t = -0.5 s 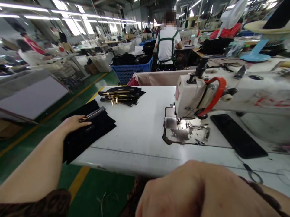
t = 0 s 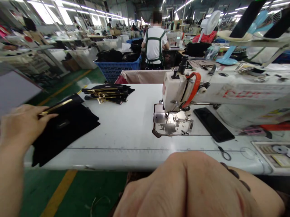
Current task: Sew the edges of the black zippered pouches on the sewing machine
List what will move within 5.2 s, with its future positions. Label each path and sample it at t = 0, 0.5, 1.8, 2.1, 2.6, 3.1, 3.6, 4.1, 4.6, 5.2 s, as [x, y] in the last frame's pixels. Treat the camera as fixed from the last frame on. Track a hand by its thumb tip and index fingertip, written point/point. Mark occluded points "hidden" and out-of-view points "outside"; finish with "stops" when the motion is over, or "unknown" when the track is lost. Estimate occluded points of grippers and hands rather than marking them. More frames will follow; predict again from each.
black pouch with gold zipper: [89, 143] [122, 172] [146, 154] [154, 163] [157, 167] [155, 164] [154, 164] [158, 161] [151, 157] [146, 150]

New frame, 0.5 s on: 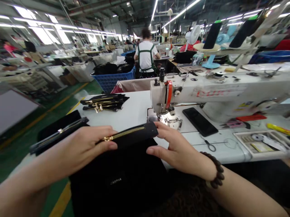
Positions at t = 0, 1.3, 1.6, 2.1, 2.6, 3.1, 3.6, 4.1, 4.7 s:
black pouch with gold zipper: [119, 169] [141, 153] [148, 160] [152, 164] [150, 162] [150, 162] [152, 159] [146, 156] [142, 150]
left hand: [115, 142]/[109, 145] [147, 141]/[143, 149] [150, 149]/[146, 156] [164, 142]/[161, 147] [161, 139]/[163, 140] [162, 140]/[163, 141] [162, 138]/[160, 145] [157, 130]/[153, 136] [152, 124]/[151, 128]
right hand: [148, 149]/[143, 138] [195, 178]/[192, 185] [178, 152]/[173, 148] [169, 143]/[169, 150] [167, 142]/[169, 149] [166, 141]/[166, 141] [167, 138]/[169, 142] [164, 138]/[164, 136] [168, 137]/[159, 136]

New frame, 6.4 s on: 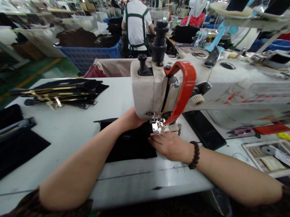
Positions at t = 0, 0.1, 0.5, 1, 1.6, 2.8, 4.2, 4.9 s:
black pouch with gold zipper: [129, 139] [128, 139] [128, 139] [128, 138] [125, 137] [123, 133] stops
right hand: [155, 144]/[151, 144] [155, 144]/[151, 144] [154, 144]/[150, 143] [154, 144]/[150, 143] [153, 145]/[150, 142] [155, 140]/[151, 138] [159, 151]/[158, 148] [159, 158]/[161, 156]

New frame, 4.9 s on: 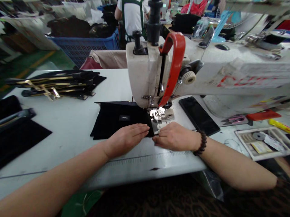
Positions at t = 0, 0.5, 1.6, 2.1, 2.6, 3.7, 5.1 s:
black pouch with gold zipper: [123, 120] [123, 120] [123, 119] [123, 119] [122, 119] [122, 109] [120, 104]
left hand: [143, 136]/[149, 133] [143, 135]/[149, 132] [144, 137]/[150, 135] [143, 131]/[149, 132] [144, 132]/[149, 132] [142, 124]/[148, 124] [137, 114]/[142, 114]
right hand: [156, 143]/[158, 142] [156, 143]/[155, 138] [156, 138]/[153, 136] [154, 132]/[153, 131] [154, 132]/[154, 133] [154, 129]/[149, 123] [153, 127]/[149, 120]

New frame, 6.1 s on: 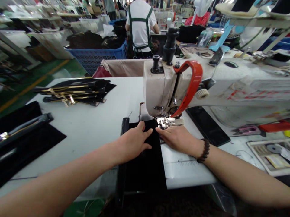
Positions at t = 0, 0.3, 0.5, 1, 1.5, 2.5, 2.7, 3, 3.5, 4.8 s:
black pouch with gold zipper: [142, 154] [141, 149] [141, 151] [142, 151] [144, 156] [144, 156] [144, 155] [144, 154] [143, 151] [141, 122]
left hand: [149, 145]/[151, 130] [148, 191]/[158, 160] [148, 186]/[158, 169] [135, 163]/[138, 164] [148, 175]/[154, 167] [156, 198]/[164, 184] [157, 199]/[163, 184] [151, 206]/[165, 190] [151, 192]/[161, 184] [150, 146]/[155, 143]
right hand: [162, 137]/[157, 130] [169, 184]/[169, 177] [171, 192]/[167, 182] [160, 174]/[160, 161] [169, 184]/[161, 179] [174, 193]/[174, 197] [173, 195]/[168, 193] [174, 201]/[168, 198] [171, 190]/[165, 186] [159, 146]/[163, 149]

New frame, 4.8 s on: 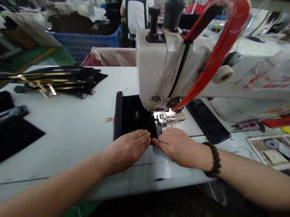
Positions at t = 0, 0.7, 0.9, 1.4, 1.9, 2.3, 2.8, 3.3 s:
black pouch with gold zipper: [135, 117] [133, 103] [133, 100] [132, 98] [132, 98] [124, 105] [126, 145] [127, 144]
left hand: [145, 145]/[151, 141] [142, 125]/[149, 122] [143, 120]/[148, 119] [145, 118]/[147, 117] [144, 118]/[147, 118] [135, 127]/[130, 116] [149, 161]/[155, 148] [143, 161]/[153, 147]
right hand: [155, 144]/[159, 147] [159, 129]/[151, 124] [159, 131]/[152, 124] [160, 130]/[152, 124] [159, 130]/[152, 124] [160, 130]/[154, 126] [164, 134]/[156, 131] [168, 144]/[157, 139]

